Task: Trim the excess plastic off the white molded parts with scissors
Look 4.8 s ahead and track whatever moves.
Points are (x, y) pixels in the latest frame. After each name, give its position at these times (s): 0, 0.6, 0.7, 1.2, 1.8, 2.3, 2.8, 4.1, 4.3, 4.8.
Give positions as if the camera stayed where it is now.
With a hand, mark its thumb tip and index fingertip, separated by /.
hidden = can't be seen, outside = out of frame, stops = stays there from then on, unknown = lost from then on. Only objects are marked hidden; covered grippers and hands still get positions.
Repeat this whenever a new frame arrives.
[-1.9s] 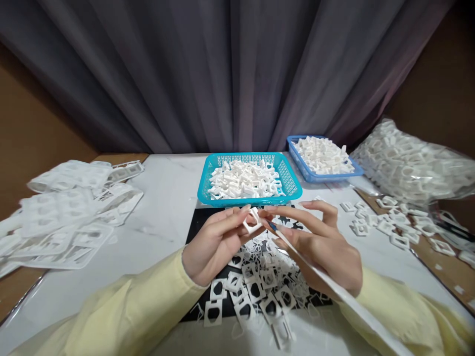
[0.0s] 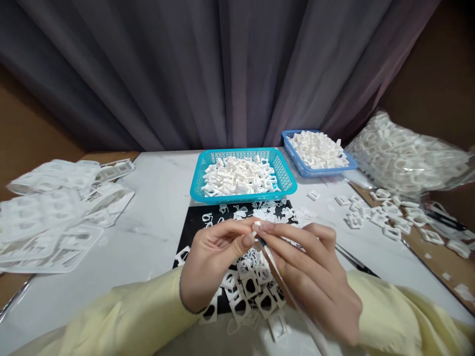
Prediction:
white-handled craft knife: (291, 295) (359, 292) (359, 295) (334, 296) (315, 299) (310, 299) (354, 274) (351, 286) (345, 293) (338, 250)
white molded plastic frame part: (257, 230) (259, 241) (257, 240) (256, 245) (254, 239) (254, 237) (256, 240) (253, 248) (253, 247) (251, 241)
left hand: (256, 237)/(258, 238) (254, 234)/(258, 238) (255, 234)/(258, 238) (256, 235)/(262, 240) (254, 230)/(260, 232) (256, 229)/(259, 238) (255, 229)/(260, 240) (256, 233)/(259, 245) (256, 233)/(259, 240) (250, 226)/(255, 240)
right hand: (274, 255)/(260, 257) (294, 246)/(293, 272) (285, 254)/(291, 284) (281, 262)/(278, 274) (279, 254)/(257, 250) (272, 254)/(254, 248) (282, 226)/(277, 235) (278, 252)/(280, 271) (276, 255)/(271, 265) (268, 238)/(274, 251)

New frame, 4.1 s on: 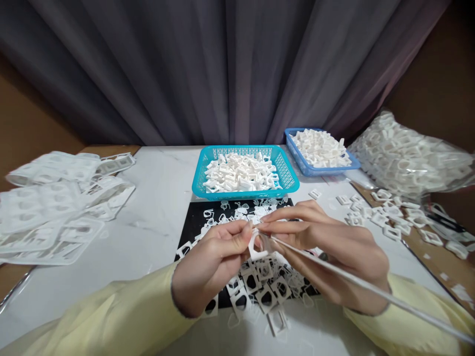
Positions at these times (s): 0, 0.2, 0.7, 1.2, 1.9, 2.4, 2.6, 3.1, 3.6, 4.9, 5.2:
white-handled craft knife: (360, 283) (353, 290) (346, 247) (312, 221) (311, 265) (350, 268) (419, 308) (362, 315) (356, 317) (347, 312) (344, 311)
small metal snip scissors: (286, 248) (286, 248) (286, 248) (286, 248) (295, 248) (314, 225) (347, 260) (297, 263) (294, 262) (290, 257) (289, 258)
white molded plastic frame part: (258, 244) (258, 243) (255, 237) (253, 239) (252, 249) (252, 259) (256, 259) (258, 247) stops
left hand: (261, 229)/(263, 241) (260, 229)/(264, 236) (254, 222)/(260, 236) (252, 220)/(258, 236) (251, 229)/(253, 249) (256, 244)/(265, 256) (260, 244)/(270, 258) (255, 239)/(266, 251) (254, 239)/(262, 251) (260, 239)/(267, 251) (258, 234)/(267, 249)
right hand: (283, 249)/(287, 267) (281, 251)/(277, 261) (273, 234)/(280, 247) (267, 226)/(282, 239) (291, 257)/(291, 244) (323, 234)/(311, 228) (340, 276)/(337, 247) (304, 280)/(301, 247) (295, 277)/(299, 265) (298, 270)/(294, 248) (297, 268)/(295, 247)

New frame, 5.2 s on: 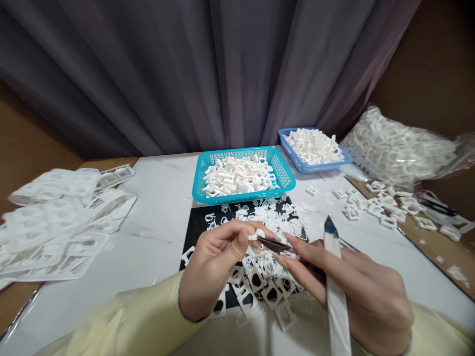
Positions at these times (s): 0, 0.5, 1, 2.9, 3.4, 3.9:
white-handled craft knife: (336, 292) (340, 290) (338, 289) hidden (346, 267) (319, 275)
small metal snip scissors: (288, 251) (289, 252) (289, 251) hidden (299, 223) hidden
white molded plastic frame part: (256, 240) (258, 242) (259, 243) (257, 254) (254, 237) (272, 236)
left hand: (256, 231)/(266, 244) (256, 232)/(270, 243) (259, 233)/(274, 247) (264, 233)/(268, 255) (257, 223)/(263, 236) (268, 227)/(270, 233)

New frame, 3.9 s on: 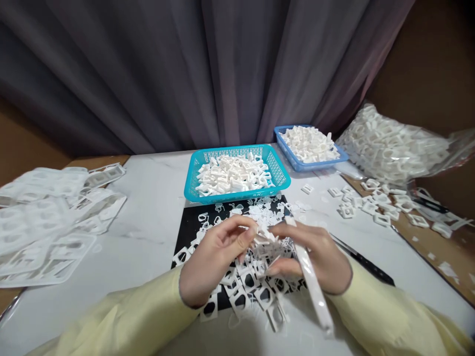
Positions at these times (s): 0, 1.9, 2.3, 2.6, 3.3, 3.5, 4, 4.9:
white-handled craft knife: (310, 277) (344, 257) (320, 239) (311, 245) (301, 246) (299, 241) (333, 262) (340, 285)
small metal snip scissors: hidden (276, 231) (276, 231) (276, 231) (284, 231) (284, 226) (292, 226) (272, 272)
white molded plastic frame part: (263, 237) (254, 254) (251, 252) (250, 258) (243, 261) (238, 261) (239, 261) (241, 272)
left hand: (258, 228)/(260, 234) (261, 239)/(266, 272) (257, 235)/(256, 270) (259, 240)/(253, 278) (255, 243)/(255, 280) (254, 242)/(250, 286) (251, 242)/(251, 275) (254, 251)/(241, 287)
right hand: (270, 261)/(270, 238) (316, 227)/(273, 226) (272, 257)/(284, 250) (260, 264)/(265, 273) (283, 239)/(280, 228) (283, 238)/(277, 226) (291, 233)/(284, 226) (261, 281)/(281, 289)

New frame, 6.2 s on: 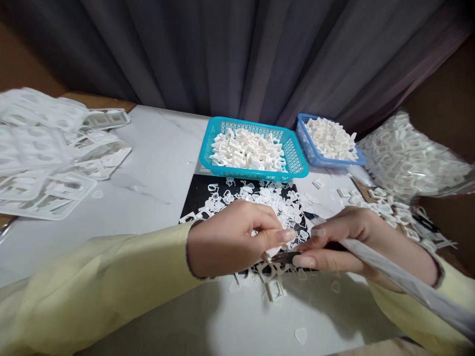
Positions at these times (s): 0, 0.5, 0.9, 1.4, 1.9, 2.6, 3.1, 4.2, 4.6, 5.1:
white-handled craft knife: (391, 271) (389, 265) (389, 269) (386, 270) (388, 268) (397, 280) (324, 248) (299, 256) (301, 243) (301, 221)
small metal snip scissors: (297, 255) (299, 252) (296, 253) (294, 255) (296, 256) (318, 261) (304, 229) (319, 219) stops
white molded plastic frame part: (274, 251) (274, 248) (273, 251) (273, 252) (273, 252) (273, 243) (282, 207) hidden hidden hidden
left hand: (293, 233)/(266, 257) (292, 233)/(274, 261) (293, 235)/(267, 257) (292, 233)/(263, 257) (293, 235)/(270, 262) (290, 227)/(280, 259) (303, 196)/(293, 218) unknown
right hand: (301, 266)/(311, 274) (303, 263)/(305, 268) (300, 265)/(304, 271) (298, 264)/(308, 273) (303, 267)/(304, 273) (320, 272)/(319, 266) (305, 234)/(304, 224) (287, 239)/(280, 239) (275, 227)/(272, 220) (289, 205)/(284, 201)

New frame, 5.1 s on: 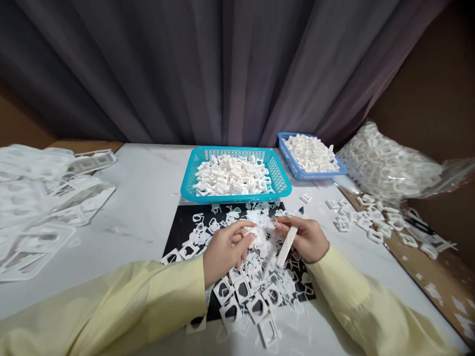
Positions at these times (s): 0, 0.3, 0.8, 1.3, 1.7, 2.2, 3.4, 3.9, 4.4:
white-handled craft knife: (287, 245) (291, 254) (285, 268) (286, 265) (284, 260) (278, 264) (304, 254) (303, 269) (291, 288)
white molded plastic frame part: (252, 232) (253, 234) (262, 239) (260, 236) (261, 240) (258, 246) (253, 244) stops
left hand: (256, 235)/(258, 232) (259, 236)/(260, 236) (259, 238)/(258, 236) (261, 240)/(256, 230) (266, 246)/(260, 242) (267, 250)/(257, 250) (257, 236)/(256, 247) stops
right hand: (274, 230)/(270, 225) (278, 232)/(280, 240) (267, 245)/(264, 242) (270, 244)/(265, 227) (269, 245)/(265, 226) (268, 249)/(260, 235) (271, 248)/(271, 250) (268, 248)/(269, 257) (266, 250)/(258, 251)

